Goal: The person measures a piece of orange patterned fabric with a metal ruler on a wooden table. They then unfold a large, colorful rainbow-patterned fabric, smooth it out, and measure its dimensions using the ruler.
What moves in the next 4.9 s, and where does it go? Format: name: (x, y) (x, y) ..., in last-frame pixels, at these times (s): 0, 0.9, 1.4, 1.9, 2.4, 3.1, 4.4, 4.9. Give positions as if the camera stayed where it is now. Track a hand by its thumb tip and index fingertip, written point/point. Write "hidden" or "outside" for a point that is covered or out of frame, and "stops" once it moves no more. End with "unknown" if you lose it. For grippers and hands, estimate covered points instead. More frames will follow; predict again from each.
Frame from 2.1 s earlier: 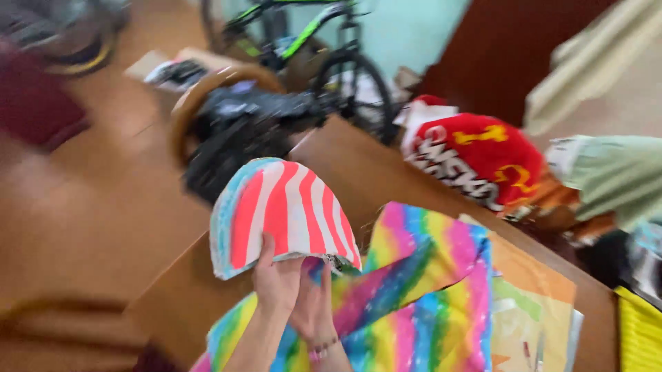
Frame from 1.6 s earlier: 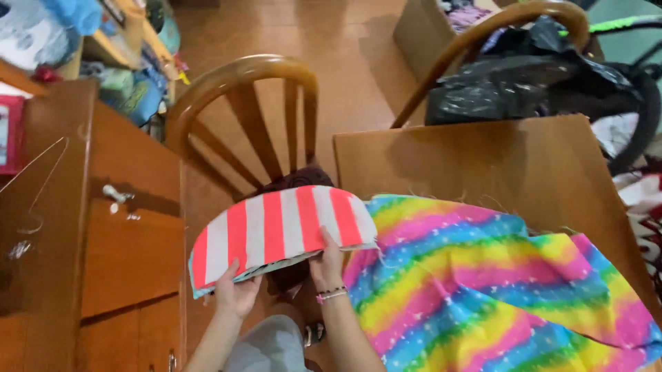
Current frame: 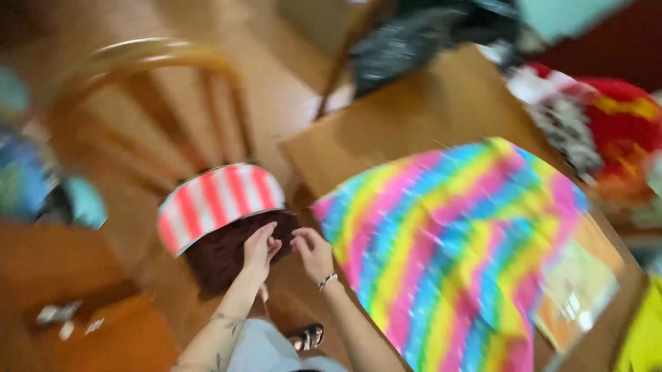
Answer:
rainbow patterned fabric: (450, 253) (404, 223) (425, 193) (409, 212) (386, 183) (375, 183) (389, 254) outside
left hand: (273, 225)/(274, 223) (341, 185)/(328, 169) (533, 253)/(520, 213) (555, 228)/(551, 213) (449, 128)/(447, 127) (430, 223)/(440, 216) outside/(358, 360) outside
right hand: (299, 238)/(293, 233) (493, 316)/(511, 329) (477, 260)/(501, 248) (514, 262)/(485, 253) (522, 253)/(522, 257) (497, 245)/(506, 241) outside outside

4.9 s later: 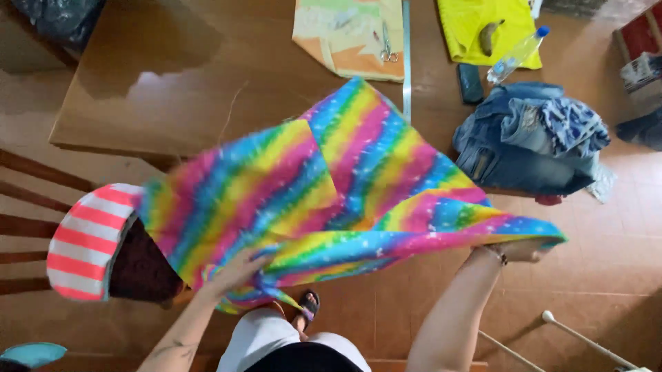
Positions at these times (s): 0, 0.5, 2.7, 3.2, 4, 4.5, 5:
rainbow patterned fabric: (326, 196) (293, 232) (255, 22) (259, 61) (293, 85) (296, 92) (286, 93)
left hand: (268, 260)/(273, 261) (123, 163)/(115, 163) unknown
right hand: (536, 217)/(544, 224) (489, 151)/(486, 150) outside (444, 94)/(440, 83) (438, 166)/(435, 156) (433, 178)/(426, 174) (434, 163)/(441, 171)

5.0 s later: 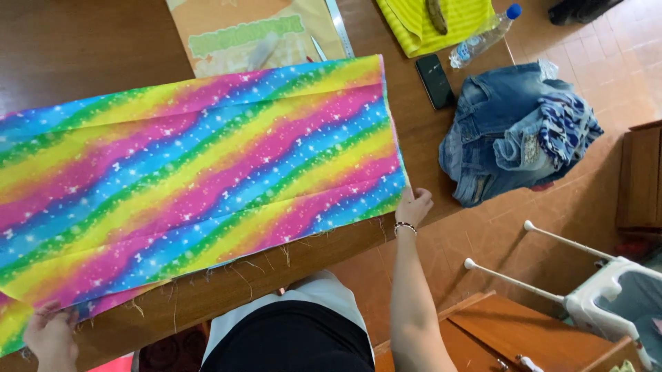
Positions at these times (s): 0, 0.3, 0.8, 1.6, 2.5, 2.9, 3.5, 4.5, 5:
rainbow patterned fabric: (202, 176) (185, 184) (187, 191) (139, 199) (86, 191) (73, 188) (37, 226) (94, 215) (92, 220)
left hand: (71, 308)/(61, 300) (50, 308)/(37, 314) (48, 300)/(62, 296) (57, 244)/(33, 227) outside outside outside outside outside
right hand: (405, 188)/(414, 190) (395, 178)/(403, 188) (414, 176)/(429, 162) (149, 232)/(145, 216) (66, 254)/(36, 221) outside outside (100, 309)/(90, 270) (110, 309)/(86, 288)

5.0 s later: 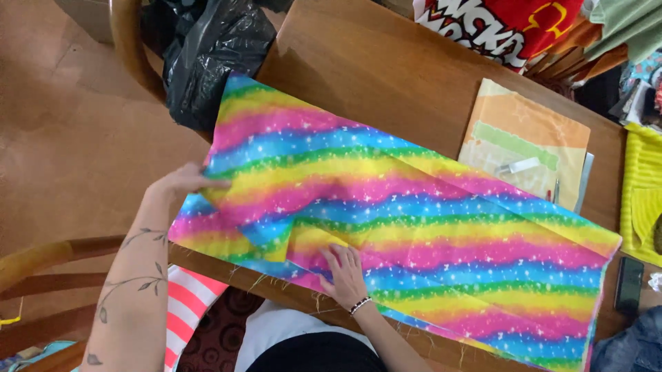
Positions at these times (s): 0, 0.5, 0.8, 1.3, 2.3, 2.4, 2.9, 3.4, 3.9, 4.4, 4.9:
rainbow patterned fabric: (388, 222) (390, 226) (387, 223) (394, 222) (422, 231) (422, 231) (479, 247) (497, 260) (491, 255) (520, 257) (429, 227)
left hand: (229, 181)/(214, 175) (205, 178)/(193, 180) (189, 184)/(185, 187) (192, 196)/(190, 198) (362, 228)/(357, 204) (390, 244)/(384, 215) (405, 246)/(386, 220) (422, 239)/(408, 225) (442, 250)/(439, 225) (554, 313)/(533, 283) (448, 236)/(450, 240)
right hand: (319, 274)/(321, 250) (328, 282)/(329, 274) (339, 280)/(335, 275) (336, 291)/(337, 284) (492, 310)/(510, 306) (492, 316)/(514, 307) (560, 348)/(577, 352) (574, 354)/(571, 355) (575, 342)/(578, 342) (557, 289)/(568, 285) (550, 246)/(551, 242)

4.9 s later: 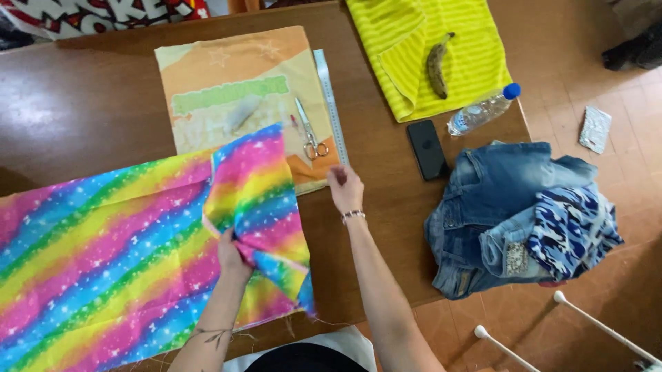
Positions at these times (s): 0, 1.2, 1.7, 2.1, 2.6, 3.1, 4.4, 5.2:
rainbow patterned fabric: (155, 253) (133, 258) (175, 241) (216, 241) (198, 243) stops
long metal ruler: (332, 109) (332, 109) (353, 169) (367, 201) (415, 298) (366, 194) (329, 216) (333, 224)
left hand: (238, 226)/(244, 228) (240, 241)/(245, 242) (334, 213)/(326, 201) (346, 228)/(352, 213) (301, 283)/(299, 248) (300, 287)/(299, 248) (334, 243)/(330, 202) (332, 243)/(329, 202)
right hand: (325, 175)/(326, 170) (306, 124)/(309, 119) (377, 269)/(408, 258) (390, 307)/(390, 307) (428, 325)/(418, 332) (399, 331)/(395, 346) (358, 324)/(364, 335) (375, 249)/(399, 232)

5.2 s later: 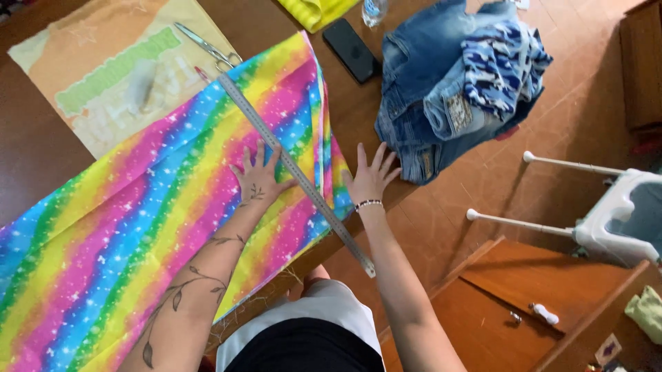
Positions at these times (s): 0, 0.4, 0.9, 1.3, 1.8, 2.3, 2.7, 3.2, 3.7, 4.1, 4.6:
rainbow patterned fabric: (160, 217) (168, 225) (201, 213) (201, 213) (201, 213) (196, 200) (195, 207) (194, 206) (191, 211) (187, 227) (187, 227)
small red pencil: (202, 74) (202, 74) (202, 68) (176, 36) stops
left hand: (299, 182)/(279, 145) (263, 128)/(245, 118) (208, 75)/(208, 85) (191, 63)/(184, 54) (230, 148)/(218, 128) (272, 256)/(266, 238) (280, 262)/(271, 244) (278, 269)/(265, 246) (276, 269)/(268, 262) (254, 233)/(249, 228) (256, 117)/(242, 90)
right hand: (342, 171)/(358, 146) (330, 159)/(325, 136) (301, 108)/(291, 99) (220, 87)/(211, 76) (346, 152)/(344, 147) (386, 175)/(393, 173) (360, 180)/(368, 180) (360, 183)/(367, 185) (366, 181)/(385, 174) (311, 167)/(311, 162) (245, 147)/(245, 122)

